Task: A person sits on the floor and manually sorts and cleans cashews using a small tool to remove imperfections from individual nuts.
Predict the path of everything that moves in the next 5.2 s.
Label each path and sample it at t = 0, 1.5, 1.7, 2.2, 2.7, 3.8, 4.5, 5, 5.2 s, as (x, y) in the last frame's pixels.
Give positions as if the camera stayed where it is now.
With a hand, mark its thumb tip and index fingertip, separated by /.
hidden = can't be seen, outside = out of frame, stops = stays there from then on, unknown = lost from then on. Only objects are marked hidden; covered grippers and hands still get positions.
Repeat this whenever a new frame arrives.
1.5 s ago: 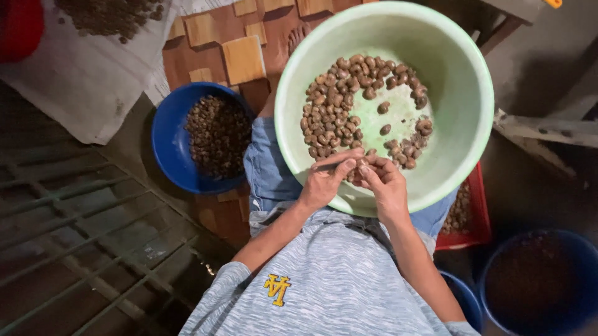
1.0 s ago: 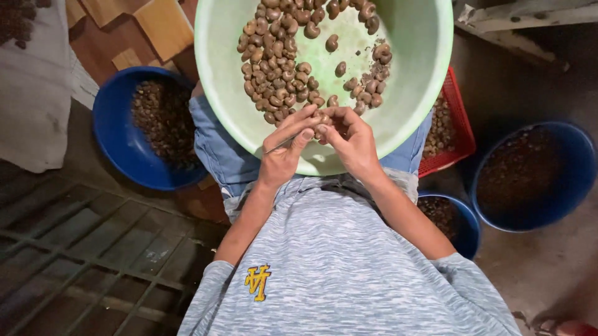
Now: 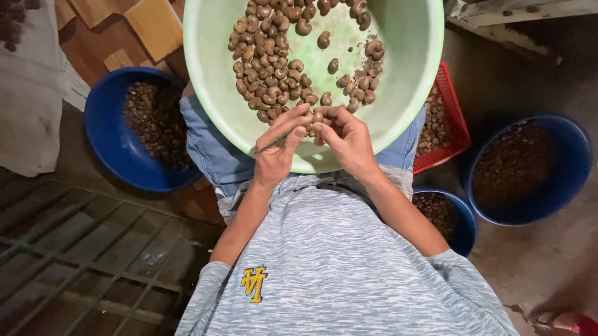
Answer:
small dark metal knife: (275, 143) (280, 140) (282, 140) (280, 143) (290, 138) (218, 131) (240, 128) (245, 122) (244, 124)
brown cashew nut: (316, 119) (319, 126) (321, 128) (323, 127) (437, 122) hidden hidden hidden hidden
left hand: (302, 128)/(310, 116) (305, 127)/(310, 114) (309, 128)/(315, 115) (308, 132)/(314, 120) (314, 127)/(323, 120) (237, 113)/(254, 108) (255, 115)/(269, 102) stops
right hand: (317, 126)/(317, 112) (328, 126)/(329, 115) (330, 125)/(333, 112) (324, 131)/(328, 118) (422, 120)/(426, 113) (351, 31)/(349, 10) (330, 24)/(338, 2) (316, 37)/(325, 27) (314, 40)/(323, 30)

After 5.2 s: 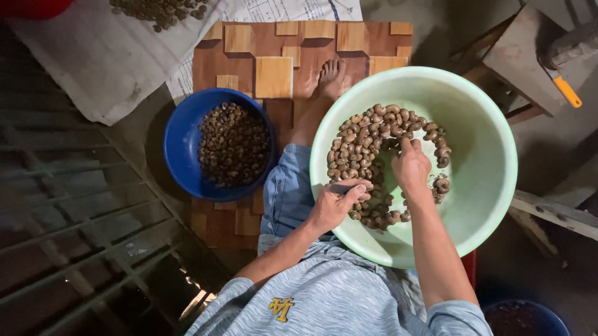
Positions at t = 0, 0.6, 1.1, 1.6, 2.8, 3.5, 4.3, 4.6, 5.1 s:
small dark metal knife: (341, 189) (342, 187) (362, 199) (359, 199) stops
brown cashew nut: (404, 139) (397, 167) (389, 199) (389, 202) (386, 205) stops
left hand: (360, 188)/(369, 184) (363, 184)/(373, 176) (381, 195)/(393, 189) (381, 195)/(392, 190) (383, 199)/(393, 194) (379, 199)/(391, 194) (382, 201)/(392, 197) stops
right hand: (393, 153)/(403, 150) (398, 167)/(399, 165) (395, 204)/(396, 192) (390, 209)/(396, 199) (391, 210)/(391, 203) (396, 208)/(396, 199) (387, 211)/(392, 201) stops

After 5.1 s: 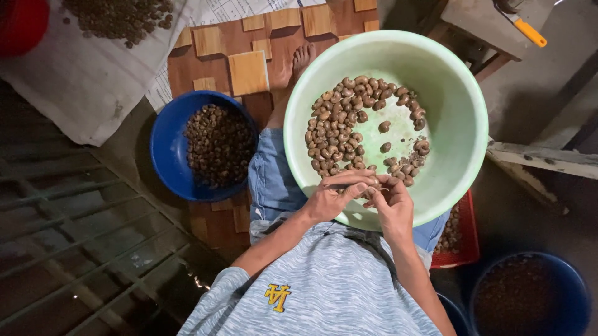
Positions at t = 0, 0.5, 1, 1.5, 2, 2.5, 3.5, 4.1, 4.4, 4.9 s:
small dark metal knife: (338, 187) (334, 182) (336, 175) (332, 171) (323, 171) (328, 169) (340, 177) stops
brown cashew nut: (370, 185) (368, 182) (497, 213) hidden hidden hidden hidden hidden hidden hidden
brown cashew nut: (385, 147) (385, 147) (385, 147) (385, 147) (384, 143) (383, 138) (371, 169) (369, 170) stops
left hand: (364, 180)/(375, 176) (361, 184)/(369, 178) (358, 174)/(364, 171) (354, 168)/(359, 165) (344, 174)/(348, 165) (350, 170)/(356, 162) (364, 173)/(371, 165) stops
right hand: (370, 189)/(378, 180) (370, 188)/(376, 180) (497, 215)/(505, 211) (519, 232)/(530, 229) (388, 134)/(393, 122) (379, 145)/(386, 138) (375, 174)/(378, 162) (373, 172)/(371, 170) (370, 174)/(369, 172) (364, 178)/(368, 168)

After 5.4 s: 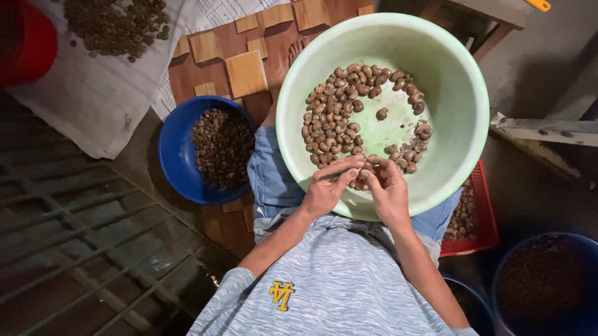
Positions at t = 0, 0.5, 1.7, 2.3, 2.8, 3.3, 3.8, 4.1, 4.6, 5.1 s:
small dark metal knife: (333, 175) (332, 174) (323, 173) (329, 171) (333, 170) (315, 169) (313, 165) (326, 168) (331, 169) (332, 168)
brown cashew nut: (381, 114) (381, 114) (381, 114) (381, 114) (381, 114) (377, 94) (367, 130) (364, 156) (365, 160) (363, 164)
left hand: (353, 170)/(362, 161) (353, 170)/(361, 161) (348, 167)/(354, 161) (349, 167)/(351, 162) (356, 167)/(360, 161) (336, 166)/(339, 158) (330, 157)/(339, 149) (348, 161)/(357, 153) (353, 160)/(363, 153) (355, 163)/(363, 156)
right hand: (362, 172)/(367, 160) (371, 171)/(374, 161) (373, 175)/(379, 164) (523, 234)/(521, 228) (513, 186)/(521, 177) (374, 107)/(380, 97) (367, 132)/(369, 123) (375, 160)/(370, 152) (375, 163)/(372, 154) (368, 169)/(373, 157)

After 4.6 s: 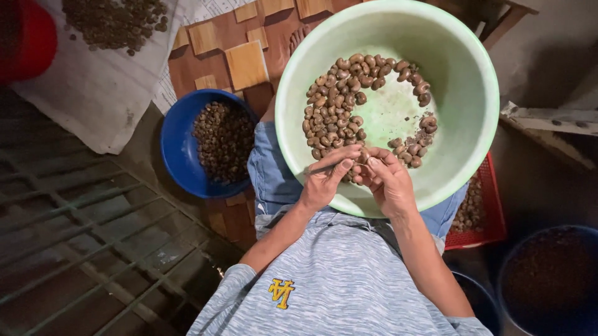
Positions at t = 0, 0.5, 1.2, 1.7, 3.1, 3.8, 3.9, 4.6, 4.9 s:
left hand: (350, 159)/(360, 151) (352, 161)/(360, 154) (349, 161)/(357, 155) (350, 163)/(358, 156) (349, 165)/(358, 158) (350, 164)/(357, 159) (350, 164)/(358, 158) (352, 167)/(359, 160) (359, 173)/(366, 165)
right hand: (374, 160)/(370, 151) (367, 166)/(372, 154) (359, 172)/(372, 152) (362, 169)/(370, 153) stops

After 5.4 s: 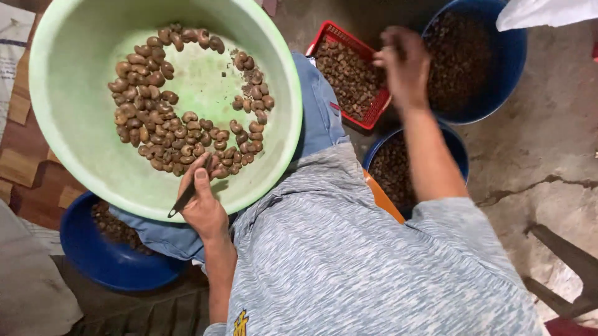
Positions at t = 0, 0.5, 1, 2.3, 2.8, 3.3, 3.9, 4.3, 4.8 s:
small dark metal knife: (187, 194) (185, 188) (161, 209) (184, 205) (177, 207) (183, 207) (178, 208) stops
left hand: (201, 172)/(201, 160) (201, 166)/(203, 154) (175, 186)/(176, 172) (192, 180)/(191, 166) (186, 181)/(188, 167) (199, 181)/(199, 169) (190, 184)/(192, 169) stops
right hand: (387, 43)/(391, 30) (365, 56)/(366, 36) (229, 100)/(223, 93) (222, 163)/(214, 149) (222, 163)/(215, 150) (217, 165)/(208, 150) (217, 168)/(209, 154) (216, 170)/(209, 156) (218, 165)/(215, 153)

